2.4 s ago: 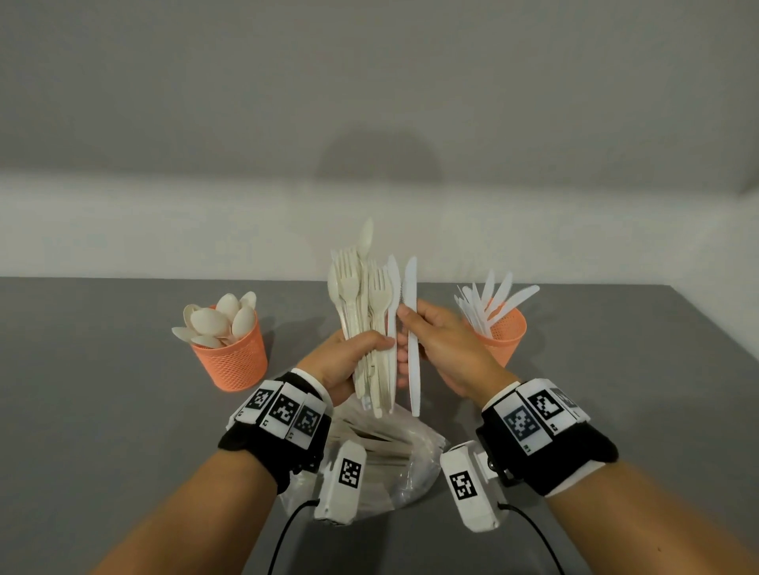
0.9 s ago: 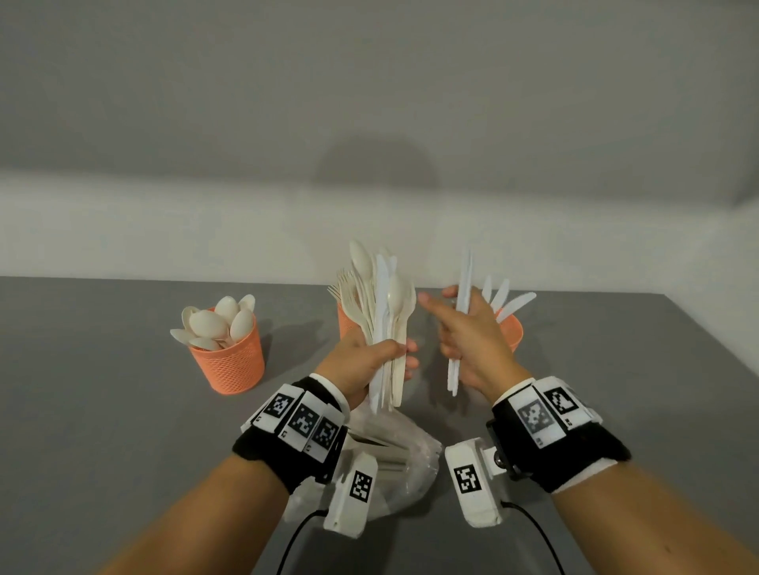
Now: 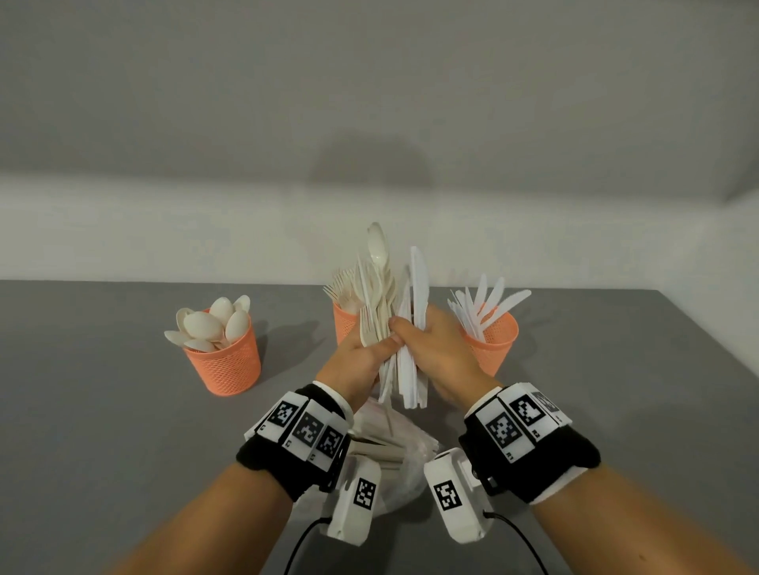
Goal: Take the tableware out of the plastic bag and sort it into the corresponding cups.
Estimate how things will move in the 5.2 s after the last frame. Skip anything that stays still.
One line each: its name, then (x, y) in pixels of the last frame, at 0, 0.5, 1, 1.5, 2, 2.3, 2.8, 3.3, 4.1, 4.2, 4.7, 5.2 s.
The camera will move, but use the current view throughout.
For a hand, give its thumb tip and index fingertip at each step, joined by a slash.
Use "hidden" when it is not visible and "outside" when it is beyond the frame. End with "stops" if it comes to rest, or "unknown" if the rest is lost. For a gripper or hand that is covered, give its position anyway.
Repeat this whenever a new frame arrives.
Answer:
bunch of mixed plastic cutlery: (378, 311) (371, 298) (374, 309) (387, 303) (393, 296) (390, 296) (397, 304) (380, 299) (377, 307) (379, 307) (373, 309) (359, 304)
bunch of white plastic knives: (415, 328) (408, 328) (517, 249) (483, 309) hidden hidden hidden hidden hidden hidden hidden hidden
white plastic knife: hidden hidden hidden hidden (403, 262) (494, 214) (492, 306) hidden hidden hidden hidden hidden
bunch of cream plastic forks: hidden hidden hidden hidden hidden hidden hidden hidden (450, 242) (431, 263) (425, 261) (448, 231)
left hand: (400, 334)/(402, 312) (396, 302)/(391, 299) (405, 296)/(396, 306) (414, 315)/(409, 307) (401, 313)/(390, 301) (400, 324)/(395, 304) (415, 314)/(413, 314) (404, 304)/(409, 307) (397, 325)/(399, 339) (401, 324)/(404, 330) (400, 318)/(404, 329) (383, 295)/(390, 316)
right hand: (394, 317)/(382, 309) (396, 312)/(376, 307) (512, 244)/(499, 241) (496, 260)/(492, 236) (410, 246)/(416, 263) (542, 168)/(534, 179) (491, 302)/(490, 312) (404, 255)/(407, 263) (426, 208)/(434, 226) (391, 241)/(401, 252) (397, 254)/(394, 251) (434, 209)/(422, 218)

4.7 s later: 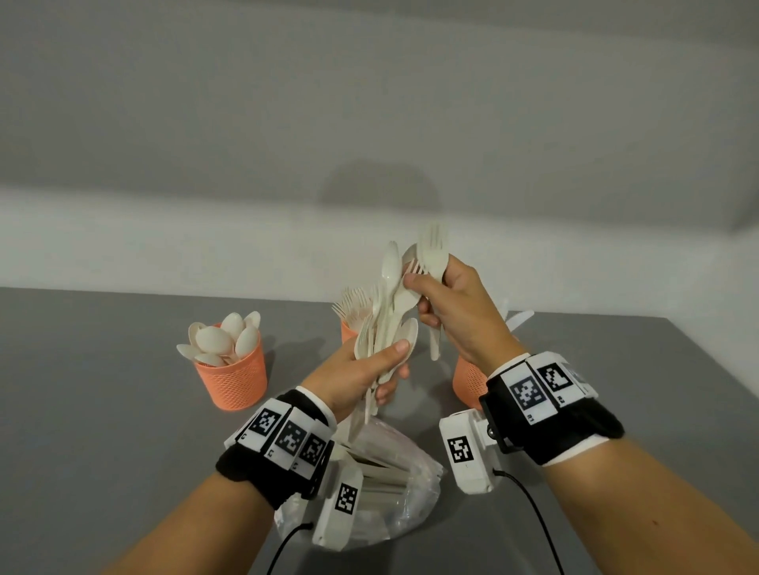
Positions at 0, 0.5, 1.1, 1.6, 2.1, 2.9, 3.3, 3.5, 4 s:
bunch of mixed plastic cutlery: (382, 330) (368, 324) (363, 313) (348, 323) (306, 317) (321, 291) (320, 296) (329, 303) (313, 307)
bunch of cream plastic forks: (434, 285) (458, 257) (392, 310) (397, 316) (411, 248) hidden hidden hidden hidden
cream plastic fork: hidden hidden hidden hidden hidden hidden (326, 275) (339, 275) (356, 289)
left hand: (409, 340)/(412, 350) (393, 317)/(398, 337) (378, 313)/(379, 313) (354, 307)/(372, 308) (317, 329)/(323, 305) (334, 318)/(330, 286) (337, 313)/(322, 269) (334, 315)/(322, 269) (348, 294)/(318, 279)
right hand: (407, 277)/(404, 274) (444, 235)/(432, 243) (342, 329)/(355, 310) (381, 293)/(367, 313) (399, 240)/(408, 230) (295, 284)/(318, 265) (318, 273)/(332, 242) (318, 270)/(341, 243) (339, 274)/(345, 263)

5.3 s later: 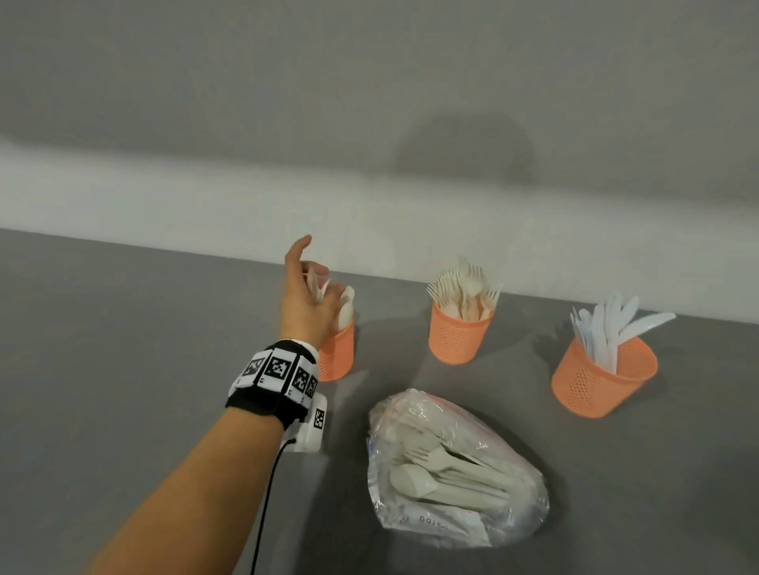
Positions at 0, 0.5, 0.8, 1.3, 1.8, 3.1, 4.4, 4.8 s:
clear plastic bag: (453, 472) (453, 472) (456, 468) (446, 439) (448, 432) (428, 439) (510, 535) (510, 535)
bunch of mixed plastic cutlery: (451, 477) (451, 477) (451, 477) (418, 437) (428, 439) (427, 419) (461, 402) (450, 371)
left hand: (338, 285)/(320, 241) (346, 283)/(339, 254) (426, 447)/(422, 441) (378, 448)/(399, 385) (381, 434)/(394, 378) (374, 428)/(384, 380) (493, 385)/(502, 383) (479, 346)/(490, 342)

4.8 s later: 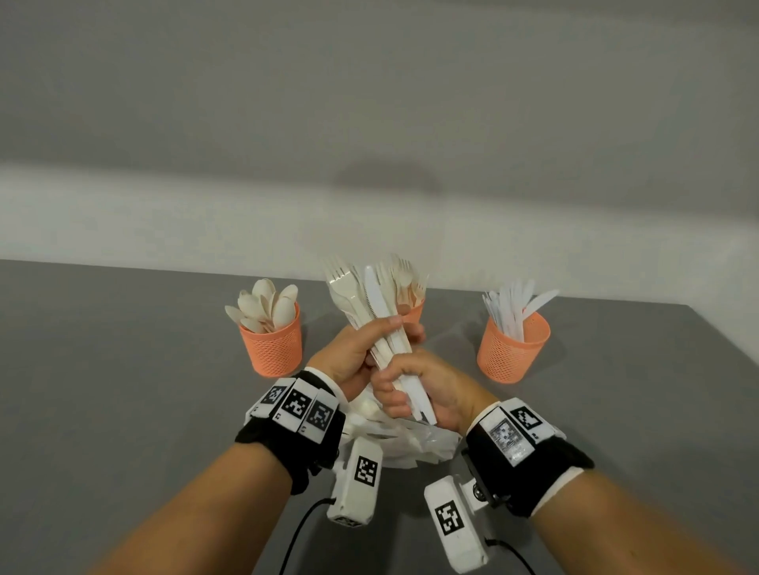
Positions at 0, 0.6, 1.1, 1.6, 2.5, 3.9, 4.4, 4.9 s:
bunch of mixed plastic cutlery: (382, 339) (366, 332) (374, 329) (378, 326) (355, 313) (332, 297) (343, 304) (399, 318)
bunch of white plastic knives: hidden (390, 308) (403, 314) (420, 304) (435, 320) (430, 333) (484, 368) (554, 264)
left hand: (404, 317)/(414, 313) (392, 327)/(407, 311) (403, 328)/(401, 311) (403, 322)/(410, 308) (384, 304)/(383, 302) (364, 290)/(364, 285) (370, 296)/(369, 294) (428, 306)/(436, 300)
right hand: (372, 373)/(375, 365) (404, 327)/(389, 342) (407, 335)/(407, 338) (424, 327)/(409, 323) (442, 335)/(427, 335) (426, 347)/(417, 349) (480, 386)/(484, 398) (534, 273)/(532, 274)

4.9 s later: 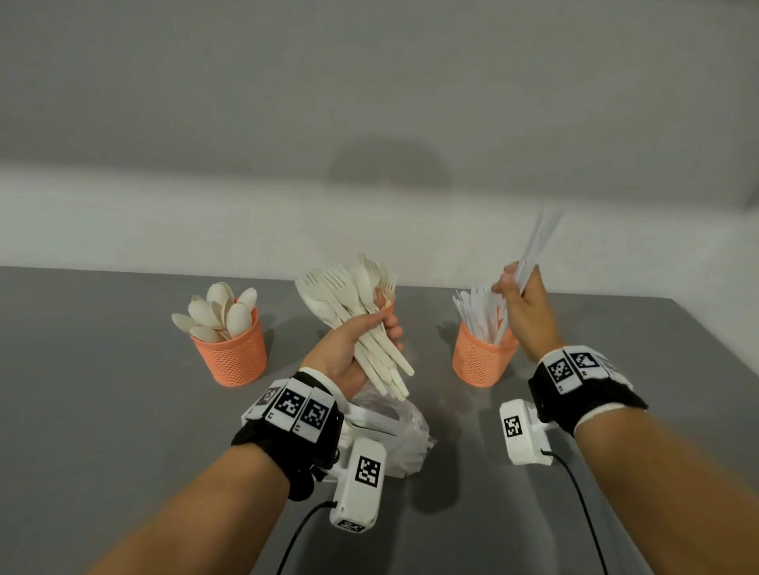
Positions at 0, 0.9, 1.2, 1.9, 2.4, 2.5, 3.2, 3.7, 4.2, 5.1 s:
bunch of mixed plastic cutlery: (356, 326) (360, 312) (354, 321) (368, 318) (372, 318) (372, 319) (375, 327) (373, 326) (344, 327) (338, 325)
white plastic knife: hidden hidden (353, 313) (376, 316) (381, 314) (386, 310) (504, 310) hidden hidden hidden
bunch of cream plastic forks: hidden hidden hidden hidden hidden hidden hidden (404, 309) (389, 311) (410, 305)
left hand: (387, 312)/(392, 308) (383, 301)/(396, 295) (386, 306)/(394, 295) (398, 341)/(392, 315) (395, 348)/(393, 321) (399, 346)/(388, 317) (399, 339)/(408, 322) (400, 336)/(409, 315) (380, 329)/(387, 315) (365, 317)/(370, 303)
right hand: (505, 273)/(503, 273) (373, 335)/(369, 312) (379, 334)/(371, 339) (375, 311)/(380, 313) (379, 294)/(387, 297) (381, 299)/(389, 309) (522, 277)/(521, 295) (403, 311)/(400, 303) (387, 290)/(380, 306) (393, 279)/(379, 283)

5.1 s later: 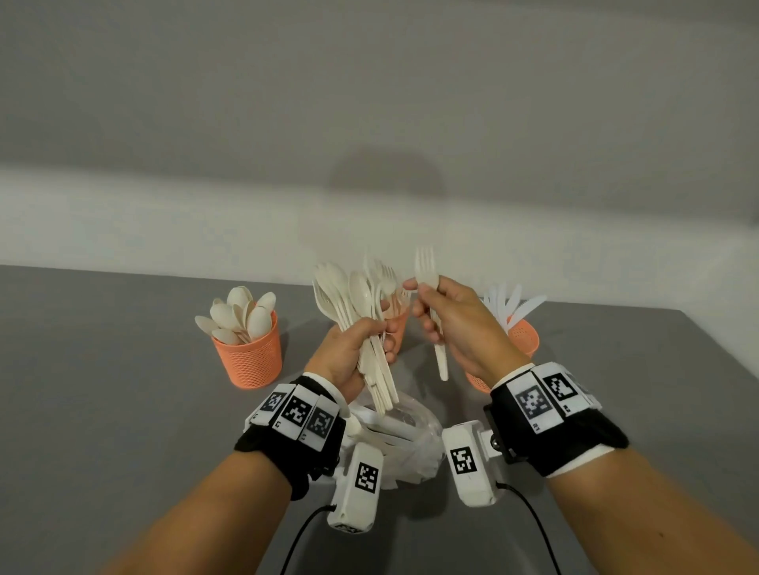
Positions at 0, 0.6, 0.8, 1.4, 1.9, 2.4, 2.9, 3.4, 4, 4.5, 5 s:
bunch of mixed plastic cutlery: (361, 330) (362, 329) (355, 327) (328, 326) (306, 316) (305, 315) (313, 317) (324, 319) (328, 320) (329, 315) (320, 300)
bunch of cream plastic forks: (433, 311) (397, 311) (390, 310) (399, 298) (444, 252) (411, 265) (393, 283) hidden hidden hidden hidden
cream plastic fork: hidden hidden hidden hidden hidden hidden hidden hidden (349, 267) (392, 288) hidden
left hand: (387, 322)/(393, 309) (393, 335)/(405, 316) (384, 330)/(400, 320) (366, 320)/(377, 300) (327, 299)/(331, 302) (324, 295)/(328, 300) (337, 295)/(343, 302) (349, 308)/(352, 306) (361, 319)/(345, 312) (345, 296)/(346, 317) (347, 279)/(341, 261)
right hand: (416, 285)/(402, 289) (373, 297)/(378, 288) (374, 292)/(369, 288) (391, 273)/(383, 273) (436, 237)/(434, 235) (395, 255)/(413, 247) (388, 259)/(391, 270) (341, 269)/(344, 270) (358, 245)/(353, 249) (398, 282)/(401, 286) (304, 301)/(311, 271)

